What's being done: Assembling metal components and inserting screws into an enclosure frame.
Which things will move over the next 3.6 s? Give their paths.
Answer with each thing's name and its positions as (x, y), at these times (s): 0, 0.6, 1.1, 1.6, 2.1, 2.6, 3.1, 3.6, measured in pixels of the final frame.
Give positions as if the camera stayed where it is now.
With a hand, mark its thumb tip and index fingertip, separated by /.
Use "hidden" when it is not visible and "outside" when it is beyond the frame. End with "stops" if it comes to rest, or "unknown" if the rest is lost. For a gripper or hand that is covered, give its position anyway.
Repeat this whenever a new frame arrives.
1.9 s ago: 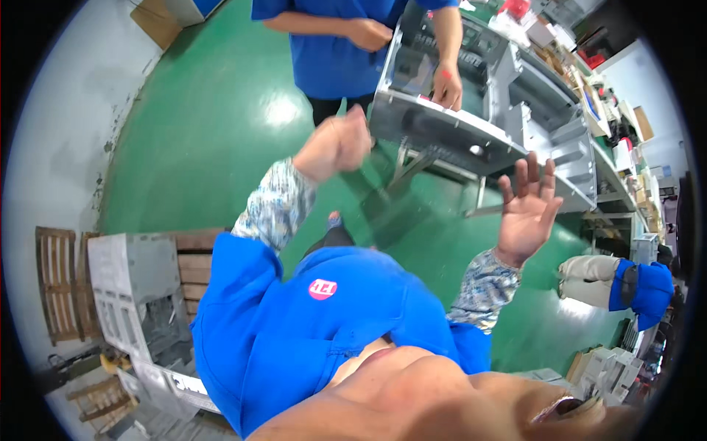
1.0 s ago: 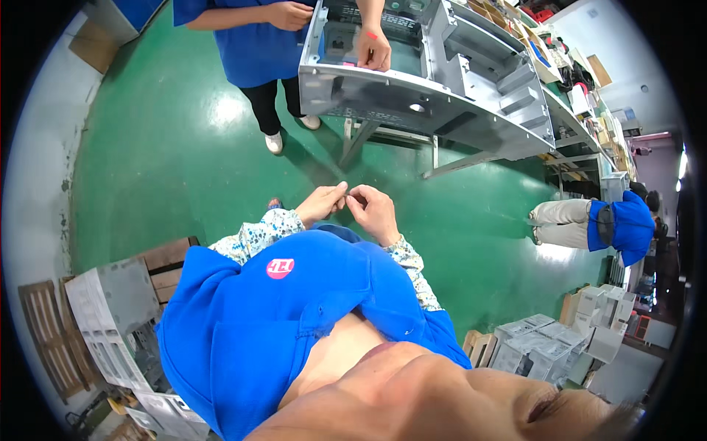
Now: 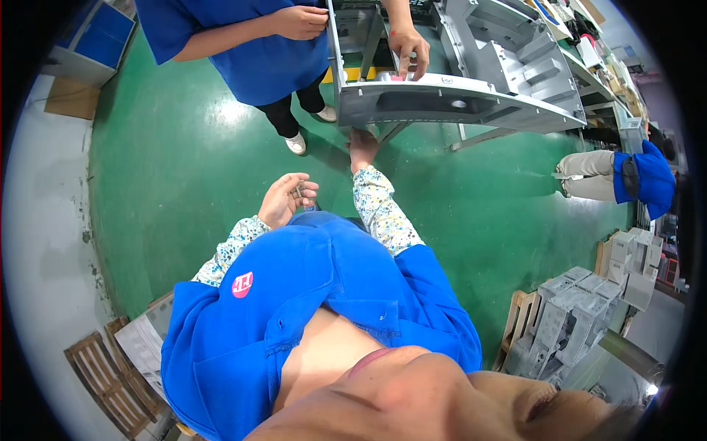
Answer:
left hand: (293, 175)/(306, 177) (294, 174)/(305, 177) (312, 169)/(309, 185) (399, 158)/(394, 171) (434, 155)/(426, 164) (424, 149)/(416, 158) (399, 131)/(403, 132) (401, 128)/(406, 128)
right hand: (353, 129)/(350, 131) (350, 125)/(345, 128) (333, 155)/(328, 151) (399, 171)/(397, 165) (449, 155)/(447, 154) (430, 160)/(430, 154) (449, 101)/(445, 99) (449, 99)/(446, 100)

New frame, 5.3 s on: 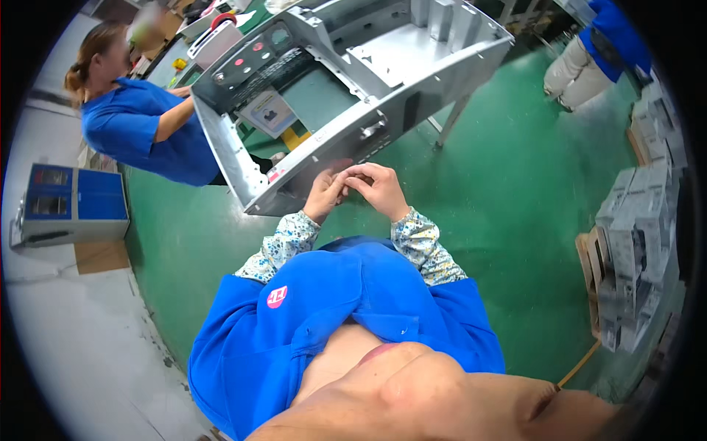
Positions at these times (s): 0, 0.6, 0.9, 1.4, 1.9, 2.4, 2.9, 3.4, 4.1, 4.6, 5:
left hand: (345, 173)/(349, 164) (330, 180)/(335, 176) (337, 178)/(339, 171) (338, 175)/(344, 176) (337, 176)/(341, 179) (329, 190)/(336, 183) (327, 189)/(333, 180) (324, 180)/(330, 183) (338, 176)/(345, 180) (329, 187)/(341, 192) (330, 187)/(341, 193)
right hand: (351, 179)/(351, 171) (361, 128)/(362, 124) (370, 126)/(370, 124) (371, 122)/(372, 123) (344, 174)/(350, 169) (385, 129)/(379, 127) (389, 126)/(379, 115) (377, 115)/(376, 116) (351, 181)/(354, 177) (378, 127)/(382, 127) (376, 126)/(379, 125)

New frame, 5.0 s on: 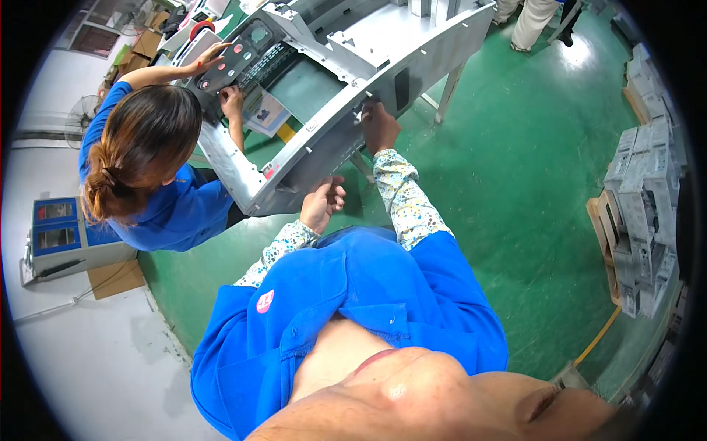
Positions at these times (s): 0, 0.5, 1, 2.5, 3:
left hand: (327, 177)/(339, 181) (333, 176)/(345, 180) (345, 196)/(355, 202) (520, 171)/(519, 167) (594, 100)/(592, 91)
right hand: (365, 108)/(368, 107) (370, 110)/(373, 110) (298, 219)/(290, 206) (520, 170)/(513, 138) (571, 62)/(563, 47)

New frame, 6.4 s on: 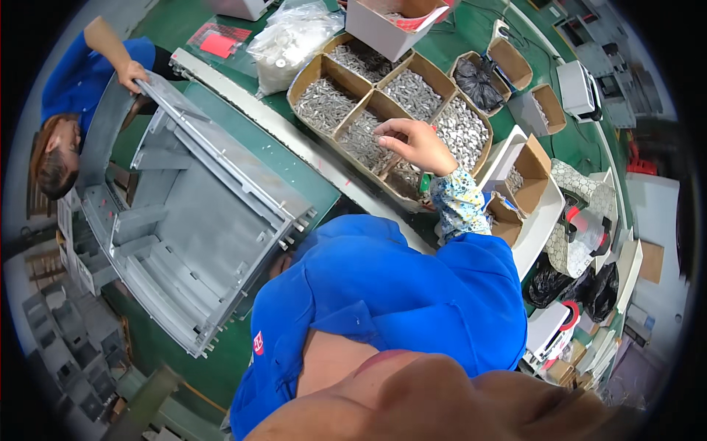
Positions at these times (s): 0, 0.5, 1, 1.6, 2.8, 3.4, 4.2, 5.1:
handful of small metal screws: hidden hidden hidden hidden hidden hidden (234, 272) (220, 260)
right hand: (383, 142)/(380, 133) (481, 151)/(483, 140) (407, 161)/(408, 149) (386, 156)/(379, 148) (367, 132)/(377, 129) (249, 272)/(241, 268) (220, 256)/(209, 251) (226, 209)/(216, 210)

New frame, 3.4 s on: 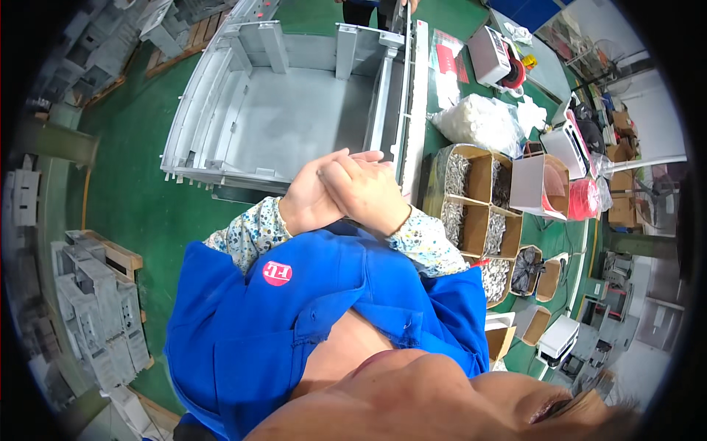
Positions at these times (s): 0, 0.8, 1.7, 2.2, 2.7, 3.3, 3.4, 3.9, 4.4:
handful of small metal screws: hidden (323, 170) (318, 150) (309, 123) (347, 75) (344, 70) (346, 64) (357, 30) hidden
small silver screw: hidden hidden (378, 128) (425, 47) (400, 25) (397, 28) (396, 26) hidden hidden
left hand: (351, 151)/(387, 161) (328, 140)/(343, 148) (323, 128)/(335, 135) (306, 107)/(320, 109) (347, 63)/(355, 64) (349, 54)/(355, 57) (350, 50)/(355, 59) (354, 7)/(352, 34) (259, 157)/(243, 157)
right hand: (331, 184)/(335, 175) (347, 151)/(348, 138) (387, 139)/(383, 131) (430, 50)/(430, 49) (403, 28)/(400, 25) (401, 27)/(397, 29) (399, 27)/(396, 31) (385, 22)/(381, 21) (407, 57)/(406, 55)

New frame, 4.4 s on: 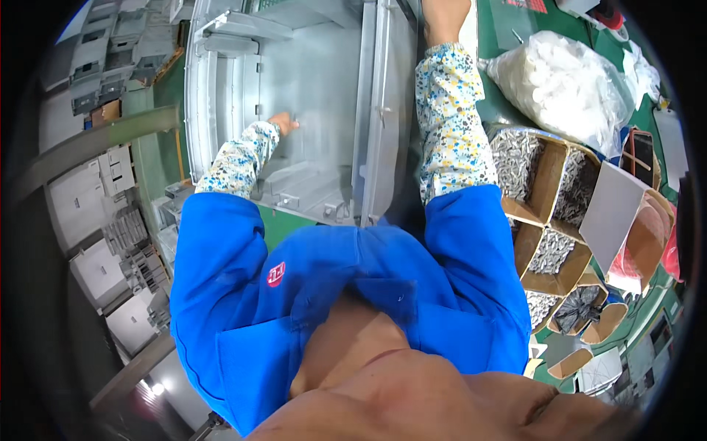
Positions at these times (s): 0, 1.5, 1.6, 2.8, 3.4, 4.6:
left hand: (299, 124)/(285, 125) outside outside outside outside outside

